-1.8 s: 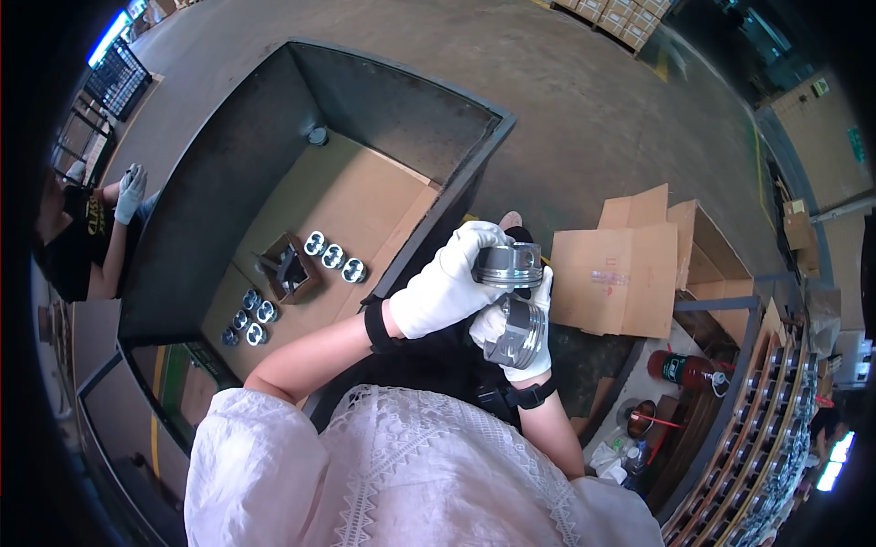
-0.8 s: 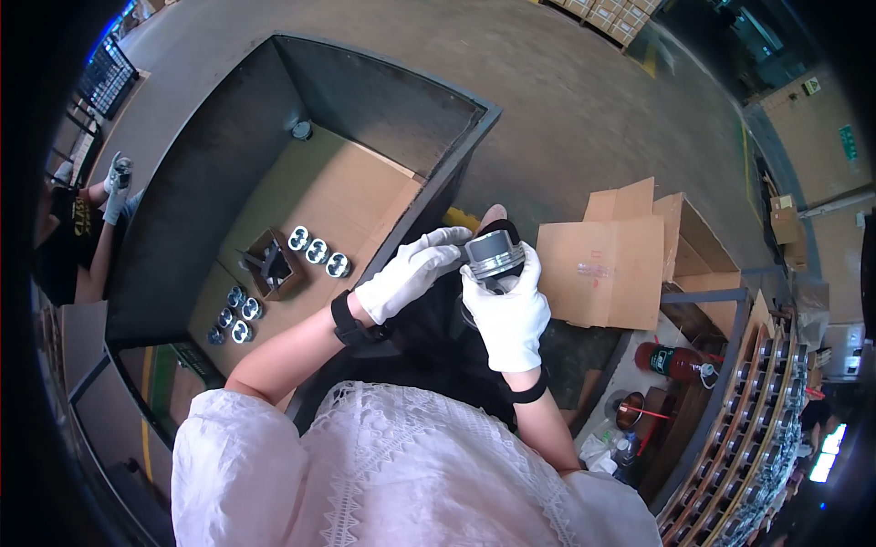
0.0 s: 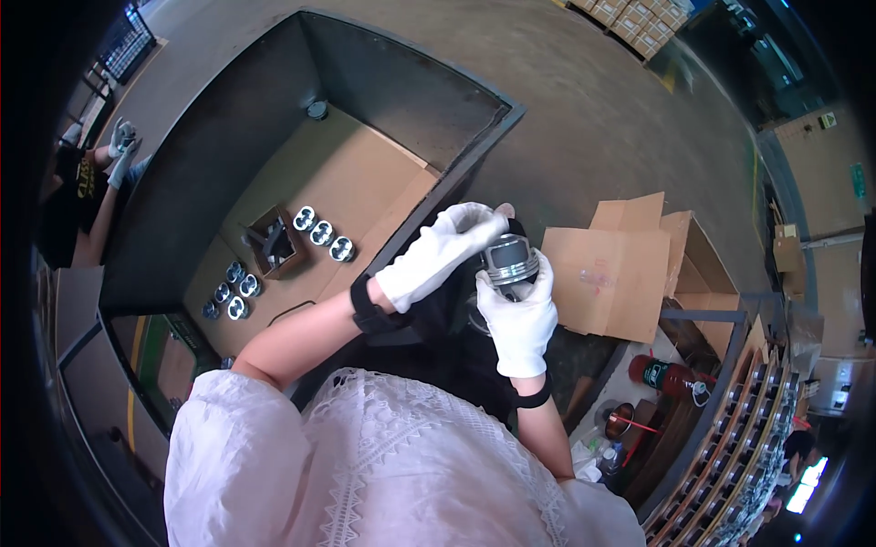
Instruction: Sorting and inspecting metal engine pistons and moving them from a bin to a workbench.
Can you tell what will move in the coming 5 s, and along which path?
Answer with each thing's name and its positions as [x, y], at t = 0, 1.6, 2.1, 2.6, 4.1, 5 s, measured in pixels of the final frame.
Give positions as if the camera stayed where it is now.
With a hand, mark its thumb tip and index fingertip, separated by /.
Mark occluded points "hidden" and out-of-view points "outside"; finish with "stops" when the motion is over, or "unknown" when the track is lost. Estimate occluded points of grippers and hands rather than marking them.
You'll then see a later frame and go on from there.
silver engine piston: [509, 260] [326, 269] stops
silver engine piston: [480, 317] [485, 294] [515, 298] [520, 276] [512, 272] [472, 283]
left hand: [502, 244]/[491, 221] [343, 259]/[336, 258] [501, 336]/[492, 311] [509, 301]/[513, 259] [508, 288]/[499, 257] [453, 298]/[447, 240]
right hand: [485, 277]/[532, 254] [525, 259]/[494, 266] [574, 277]/[531, 268] [532, 274]/[509, 254] [549, 274]/[510, 252] [512, 250]/[473, 226]

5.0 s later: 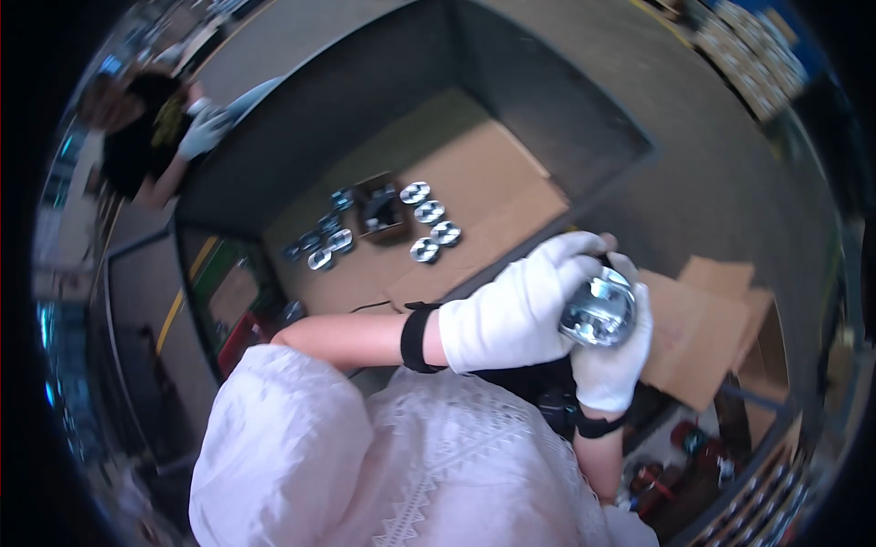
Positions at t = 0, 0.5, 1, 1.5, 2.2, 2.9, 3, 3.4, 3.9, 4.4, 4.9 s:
silver engine piston: [598, 308] [383, 257] [404, 276] stops
silver engine piston: hidden hidden [316, 348] [315, 346] [371, 272] [648, 284] [659, 302] [665, 318] [654, 309] [640, 296] [655, 304]
left hand: [579, 317]/[595, 262] [389, 264]/[376, 262] [404, 296]/[400, 289] [335, 355]/[315, 353] [386, 281]/[392, 284] [596, 326]/[585, 297] [612, 336]/[592, 303] [629, 322]/[616, 310] [623, 316]/[633, 285] [617, 307]/[620, 275] [602, 298]/[613, 273]
right hand: [638, 286]/[610, 253] [490, 235]/[491, 216] [506, 237]/[498, 227] [523, 233]/[519, 229] [496, 234]/[490, 226] [643, 302]/[619, 288] [651, 317]/[628, 296] [652, 333]/[641, 308] [651, 320]/[635, 291] [649, 307]/[618, 280] [594, 307]/[661, 298]

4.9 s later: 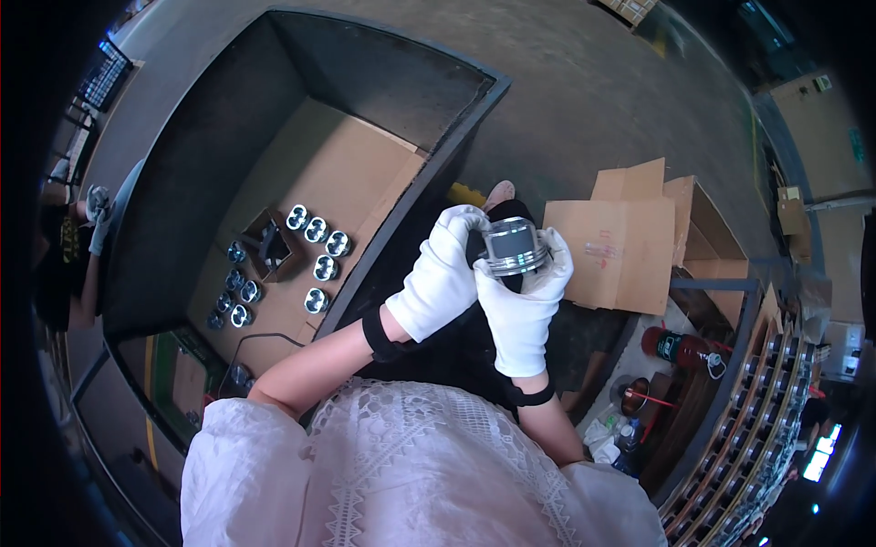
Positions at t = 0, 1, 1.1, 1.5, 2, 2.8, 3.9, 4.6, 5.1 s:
silver engine piston: [513, 246] [235, 288] [259, 311] [299, 282] stops
silver engine piston: [292, 415] [292, 415] [292, 415] hidden hidden hidden [297, 406] [300, 214] [474, 245]
small cardboard box of tools: [271, 245] [271, 245] [271, 245] [271, 245] [256, 248] [263, 174] stops
left hand: [483, 255]/[481, 225] [261, 294]/[253, 297] [278, 314]/[270, 314] [304, 295]/[297, 287] [267, 294]/[260, 296] [315, 299]/[318, 310] [310, 413]/[309, 411] [325, 227]/[342, 202] [462, 219]/[487, 215]
right hand: [477, 267]/[547, 230] [364, 237]/[353, 217] [355, 244]/[351, 230] [365, 256]/[356, 238] [356, 260]/[350, 245] [374, 248]/[363, 233] [358, 239]/[348, 234] [384, 242]/[387, 211] [508, 248]/[509, 211]

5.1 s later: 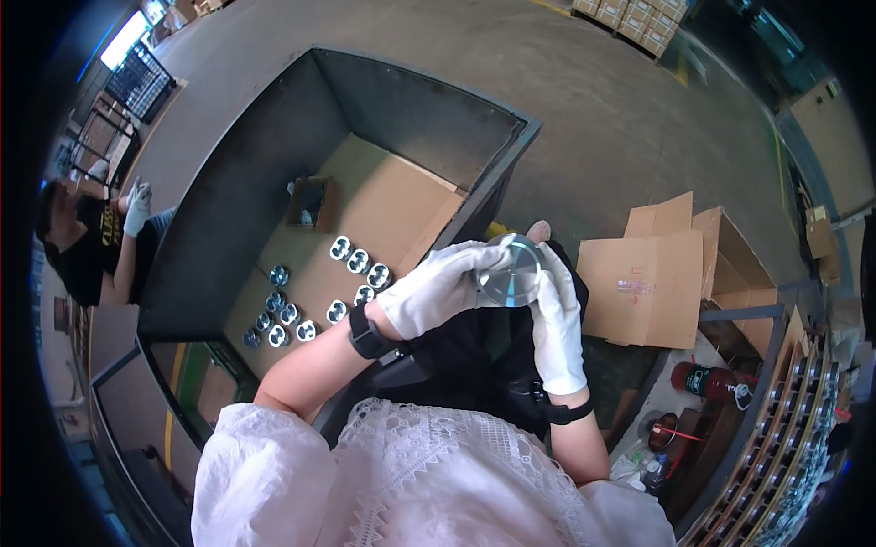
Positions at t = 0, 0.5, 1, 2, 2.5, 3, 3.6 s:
silver engine piston: [508, 271] [535, 307] [560, 294] [552, 281] stops
left hand: [498, 251]/[521, 249] [540, 266]/[552, 276] [556, 271]/[558, 273] [541, 305]/[537, 256] [539, 287]/[532, 253] [538, 287]/[528, 248] [513, 270]/[506, 241]
right hand: [539, 279]/[541, 246] [601, 289]/[567, 277] [590, 297]/[583, 271] [576, 285]/[546, 262] [583, 286]/[563, 263] [587, 274]/[548, 248] [526, 290]/[577, 261]

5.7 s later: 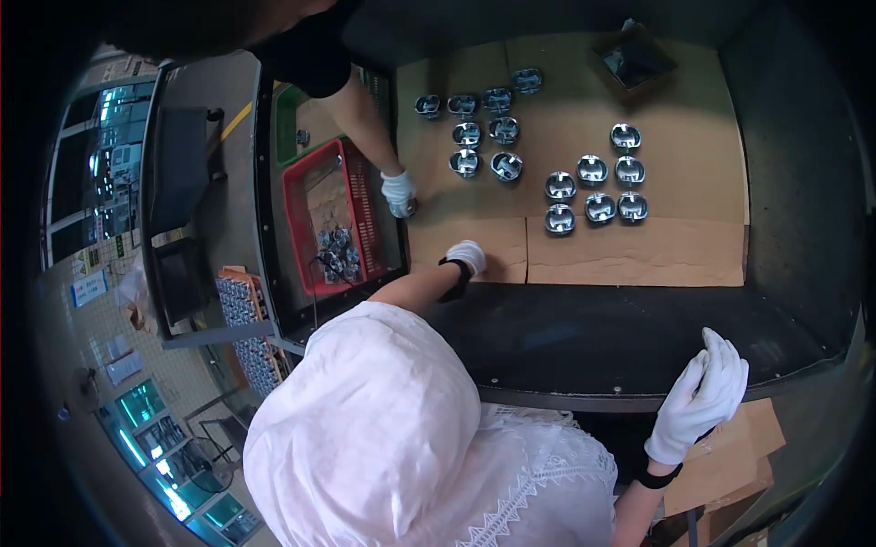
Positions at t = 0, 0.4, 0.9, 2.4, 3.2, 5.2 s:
left hand: [484, 259]/[483, 257] [508, 242]/[503, 240] [498, 214]/[488, 206] outside [760, 466]/[762, 460] unknown
right hand: [710, 358]/[715, 336] [703, 356]/[711, 340] [706, 418]/[726, 405] outside outside outside

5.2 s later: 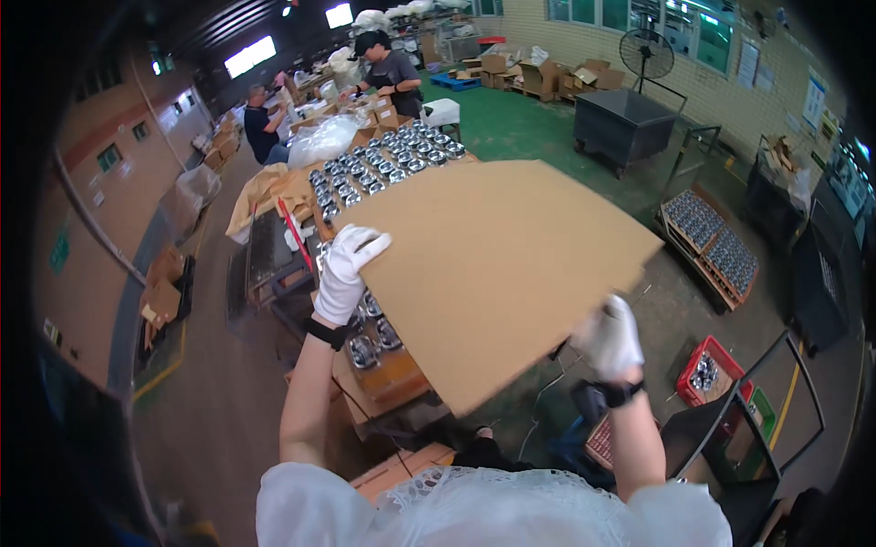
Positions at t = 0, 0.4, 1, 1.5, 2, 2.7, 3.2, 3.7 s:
silver engine piston: hidden hidden hidden hidden [618, 539] [618, 539] [618, 539] outside
silver engine piston: hidden hidden hidden hidden [610, 529] [610, 529] [594, 526] outside
flat cardboard sheet: [493, 267] [459, 238] [453, 237] [463, 242] [463, 242] hidden hidden hidden
left hand: [382, 258]/[395, 240] [364, 285]/[364, 271] [370, 281]/[373, 283] [353, 278]/[350, 281] [607, 418]/[604, 413] [659, 503]/[658, 497] [675, 516]/[678, 515] [612, 515]/[611, 516]
right hand: [607, 297]/[582, 292] [448, 289]/[436, 303] [495, 274]/[490, 279] [519, 312]/[505, 319] [634, 530]/[632, 524] [610, 543]/[613, 542] [602, 527]/[598, 530] outside

